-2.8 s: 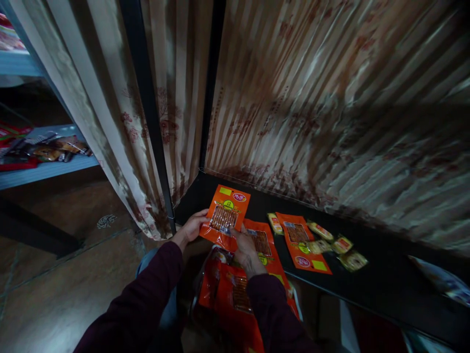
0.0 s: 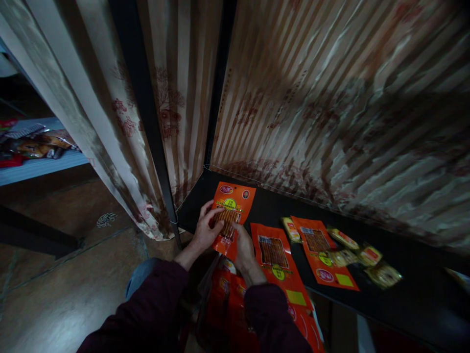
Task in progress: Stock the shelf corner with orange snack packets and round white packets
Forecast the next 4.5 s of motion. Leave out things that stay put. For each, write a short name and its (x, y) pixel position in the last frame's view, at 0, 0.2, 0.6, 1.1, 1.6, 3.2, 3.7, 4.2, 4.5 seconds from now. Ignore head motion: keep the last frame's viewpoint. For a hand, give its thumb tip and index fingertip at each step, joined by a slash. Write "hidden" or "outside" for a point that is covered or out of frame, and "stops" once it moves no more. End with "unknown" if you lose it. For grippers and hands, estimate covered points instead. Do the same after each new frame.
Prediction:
orange snack packet: (229, 218) (226, 217) (223, 214) (223, 199) (222, 201) (221, 179) stops
left hand: (223, 222)/(224, 211) (221, 220)/(214, 202) (214, 214)/(211, 204) (211, 200)/(211, 189) (208, 201)/(210, 192) (209, 189)/(207, 184) stops

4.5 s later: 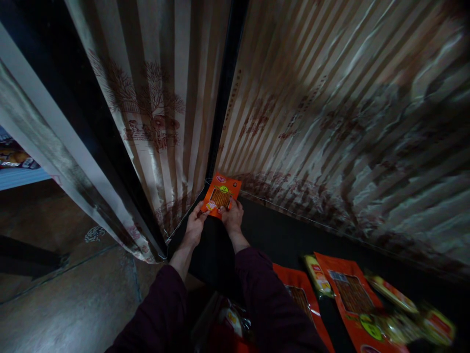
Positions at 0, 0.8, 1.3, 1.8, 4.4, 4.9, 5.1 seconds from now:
orange snack packet: (300, 298) (300, 298) (300, 298) (289, 310) (279, 337) (269, 327) (273, 336)
left hand: (209, 211)/(205, 201) (207, 215)/(208, 203) (216, 227)/(224, 222) (275, 337)/(278, 310) outside/(268, 344) outside/(271, 352) outside
right hand: (223, 208)/(228, 198) (224, 210)/(228, 201) (233, 224)/(232, 218) (319, 319)/(310, 305) outside unknown

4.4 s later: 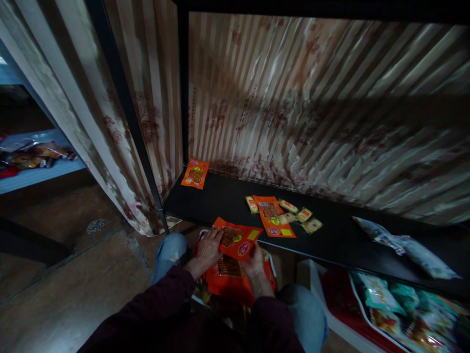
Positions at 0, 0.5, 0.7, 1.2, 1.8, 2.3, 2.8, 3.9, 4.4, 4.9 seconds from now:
orange snack packet: (234, 239) (230, 237) (230, 238) (233, 236) (233, 233) (233, 232) (224, 227) (221, 227) (219, 221) (211, 218)
left hand: (218, 249)/(223, 232) (221, 253)/(223, 233) (226, 257)/(224, 234) (226, 251)/(230, 239) (225, 251)/(228, 239) (227, 252)/(226, 236) (225, 240)/(227, 237) (218, 232)/(218, 229) (215, 225)/(216, 224) unknown

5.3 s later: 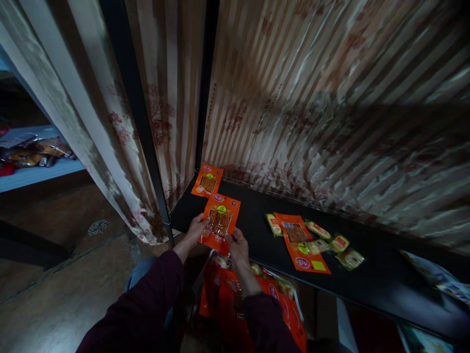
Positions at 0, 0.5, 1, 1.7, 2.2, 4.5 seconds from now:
orange snack packet: (219, 223) (214, 209) (211, 196) (208, 187) stops
left hand: (214, 217)/(212, 218) (209, 207)/(209, 206) (204, 199)/(206, 193) (201, 195)/(200, 188) (199, 194)/(199, 186) (197, 195)/(201, 186)
right hand: (226, 233)/(226, 227) (219, 218)/(222, 214) (217, 203)/(220, 200) (215, 194)/(217, 192) (212, 191)/(213, 191) unknown

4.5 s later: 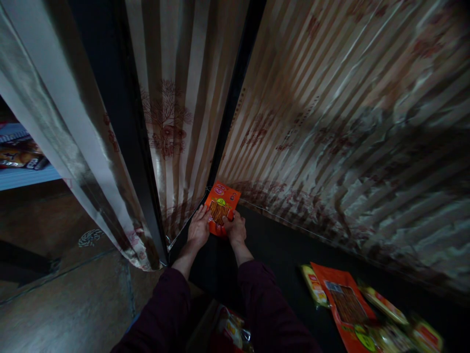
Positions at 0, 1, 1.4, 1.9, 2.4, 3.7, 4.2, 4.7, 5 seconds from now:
left hand: (205, 223)/(211, 211) (239, 263)/(251, 258) outside outside outside outside outside outside outside

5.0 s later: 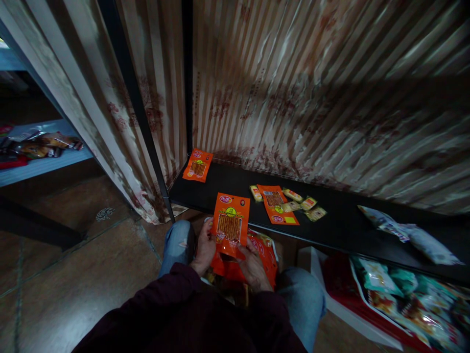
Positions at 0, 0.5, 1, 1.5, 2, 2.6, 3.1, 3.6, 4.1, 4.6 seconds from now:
orange snack packet: (229, 225) (230, 223) (224, 215) (223, 223) (221, 224) (219, 221) (223, 211) (222, 206) (210, 194) (203, 183)
left hand: (216, 234)/(215, 221) (220, 231)/(222, 223) (229, 232)/(226, 220) (215, 221)/(224, 223) (214, 223)/(224, 225) (210, 218)/(220, 219) (225, 229)/(223, 210) (216, 221)/(210, 207) (203, 203)/(199, 196) (196, 188)/(192, 182)
right hand: (237, 244)/(239, 237) (236, 241)/(237, 231) (220, 245)/(222, 230) (230, 238)/(233, 226) (234, 236)/(236, 224) (227, 232)/(225, 223) (223, 227)/(222, 220) unknown

